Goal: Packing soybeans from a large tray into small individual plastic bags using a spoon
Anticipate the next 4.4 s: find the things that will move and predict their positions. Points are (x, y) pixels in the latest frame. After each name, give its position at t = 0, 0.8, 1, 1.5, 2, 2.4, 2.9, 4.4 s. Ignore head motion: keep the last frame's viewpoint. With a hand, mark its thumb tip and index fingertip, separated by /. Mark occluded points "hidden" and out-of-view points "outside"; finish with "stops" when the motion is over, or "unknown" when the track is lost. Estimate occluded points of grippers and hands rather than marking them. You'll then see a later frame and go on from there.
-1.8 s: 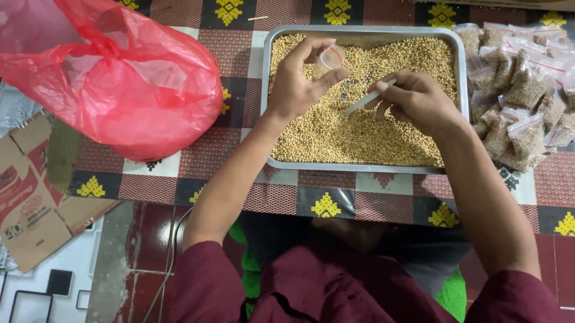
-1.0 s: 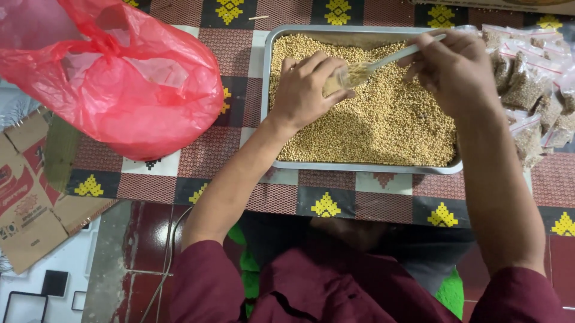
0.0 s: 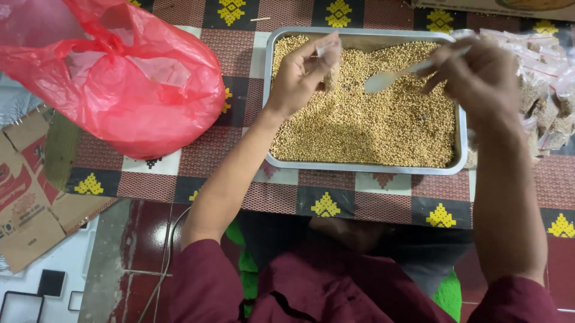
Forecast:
white plastic spoon: (413, 69) (374, 114) stops
small clear zip bag: (330, 65) (346, 73) (346, 60) (355, 51) (358, 57) (361, 61) (356, 56) (506, 55)
left hand: (336, 60)/(340, 40) (354, 89)/(349, 39) (351, 86)/(344, 42) (350, 47)/(349, 38) (354, 52)/(353, 54) (356, 58)/(355, 58) (350, 55)/(349, 58) (201, 62)/(193, 59)
right hand: (440, 59)/(433, 62) (362, 63)/(366, 63) (363, 53)/(366, 56) (370, 41)/(373, 42) (366, 53)/(372, 52) (364, 56)/(372, 57) (363, 58)/(368, 52) (528, 31)/(525, 32)

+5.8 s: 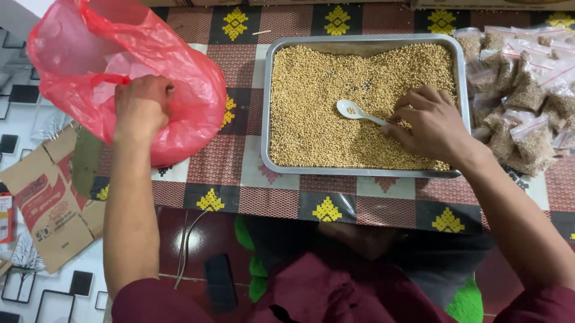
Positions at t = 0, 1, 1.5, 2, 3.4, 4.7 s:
white plastic spoon: (372, 118) (395, 77) (414, 57) (394, 90) (425, 42) (399, 56)
small clear zip bag: hidden (197, 34) (328, 59) (329, 74) (336, 61) (346, 82)
left hand: (167, 99)/(167, 92) (183, 74)/(172, 38) (329, 62)/(323, 65) (342, 77)/(336, 67) (353, 71)/(350, 43) (366, 100)/(357, 66)
right hand: (386, 132)/(396, 122) (410, 76)/(411, 74) (439, 45)/(428, 48) (417, 75)/(410, 83) (468, 19)/(453, 30) (420, 40)/(413, 45)

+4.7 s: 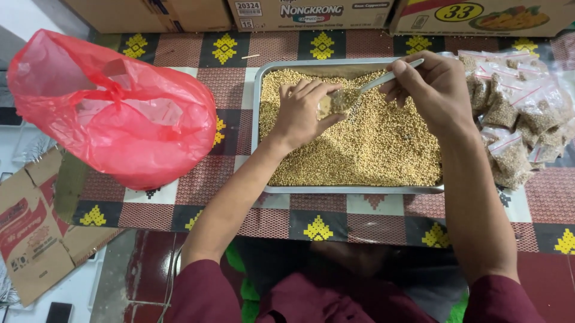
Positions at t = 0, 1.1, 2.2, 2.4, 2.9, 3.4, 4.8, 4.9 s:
white plastic spoon: (377, 82) (385, 84) (395, 90) (404, 77) (393, 95) (374, 139) stops
small clear zip bag: (331, 104) (333, 109) (318, 93) (322, 98) (323, 96) (336, 97) (341, 105) (343, 106)
left hand: (350, 121)/(340, 90) (346, 115)/(341, 96) (334, 104)/(320, 79) (337, 109)/(324, 86) (338, 105)/(329, 85) (326, 95)/(344, 94) (340, 109)/(343, 105) (341, 108)/(344, 106)
right hand: (396, 67)/(390, 71) (403, 65)/(401, 73) (421, 65)/(410, 75) (432, 55)/(420, 65) (415, 80)/(407, 87) (359, 110)/(362, 98) (349, 106)/(353, 102) (348, 106)/(352, 105)

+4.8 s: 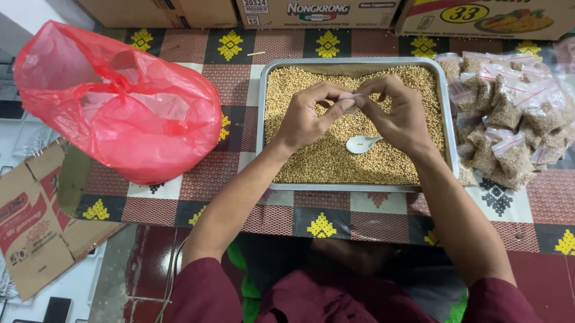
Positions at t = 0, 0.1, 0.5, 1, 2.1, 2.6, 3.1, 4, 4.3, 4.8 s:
white plastic spoon: (376, 139) (376, 139) (376, 139) (376, 139) (376, 139) (376, 139) (380, 98) (367, 127) (372, 111) (379, 94)
small clear zip bag: (349, 102) (350, 103) (350, 102) (366, 90) hidden hidden hidden hidden hidden hidden
small clear zip bag: hidden hidden hidden hidden hidden hidden (293, 91) (321, 89) (320, 95) (325, 106)
left hand: (348, 106)/(351, 103) (349, 105)/(351, 103) (348, 104)/(349, 105) (333, 93)/(338, 72) (157, 116)/(150, 113) (91, 115)/(89, 107) (290, 80)/(288, 74) (331, 98)/(317, 97) (339, 108)/(321, 81) (345, 121)/(336, 91)
right hand: (357, 103)/(360, 99) (355, 104)/(360, 102) (353, 104)/(358, 100) (387, 88)/(384, 88) (553, 80)/(551, 73) (402, 140)/(395, 130) (395, 98)/(393, 93) (380, 115)/(376, 121) (397, 96)/(390, 101) (412, 80)/(404, 84)

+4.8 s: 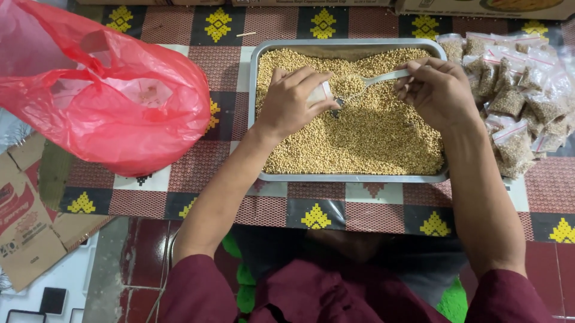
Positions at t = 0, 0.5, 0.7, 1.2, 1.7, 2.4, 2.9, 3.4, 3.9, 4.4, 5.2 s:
white plastic spoon: (377, 80) (377, 80) (377, 82) (381, 78) (387, 72) (379, 69) (409, 64) (373, 117) (365, 125) stops
small clear zip bag: (319, 93) (326, 98) (327, 103) (326, 100) (325, 98) (326, 98) (324, 93) (327, 85) (343, 95) (355, 82) (352, 96)
left hand: (340, 110)/(331, 77) (345, 111)/(339, 81) (344, 116)/(343, 87) (345, 119)/(336, 89) (346, 114)/(337, 85) (346, 109)/(339, 85) (345, 104)/(338, 79) (334, 96)/(329, 78) (361, 106)/(343, 81) (347, 99)/(347, 97) (350, 101)/(352, 98)
right hand: (413, 65)/(404, 70) (408, 65)/(399, 71) (409, 64)/(398, 70) (409, 61)/(398, 65) (419, 58)/(406, 62) (401, 54)/(394, 56) (432, 49)/(427, 54) (398, 122)/(395, 114) (345, 121)/(350, 101) (360, 100)/(362, 82) (357, 98)/(362, 98)

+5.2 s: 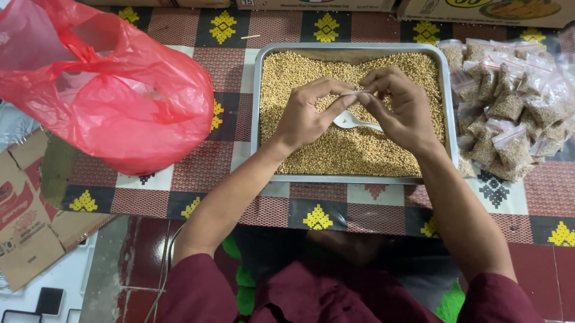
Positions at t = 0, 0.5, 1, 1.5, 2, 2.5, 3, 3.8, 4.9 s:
white plastic spoon: (367, 125) (367, 125) (367, 125) (367, 125) (367, 125) (367, 118) (402, 89) (410, 92) (406, 101)
small clear zip bag: (356, 98) (355, 105) (471, 62) hidden hidden hidden hidden hidden hidden
small clear zip bag: hidden hidden hidden hidden hidden hidden (81, 105) (324, 82) (318, 82)
left hand: (353, 102)/(356, 99) (351, 105)/(353, 109) (218, 79)/(214, 71) (152, 111)/(139, 88) (156, 89)/(146, 91) (147, 90)/(130, 94) (114, 110)/(101, 110) (316, 73)/(334, 66) (332, 95)/(331, 67)
right hand: (361, 99)/(365, 100) (358, 101)/(368, 104) (486, 59)/(488, 51) (555, 45)/(554, 40) (495, 77)/(493, 72) (376, 129)/(382, 127) (415, 97)/(407, 89) (429, 87)/(420, 90) (417, 101)/(420, 99)

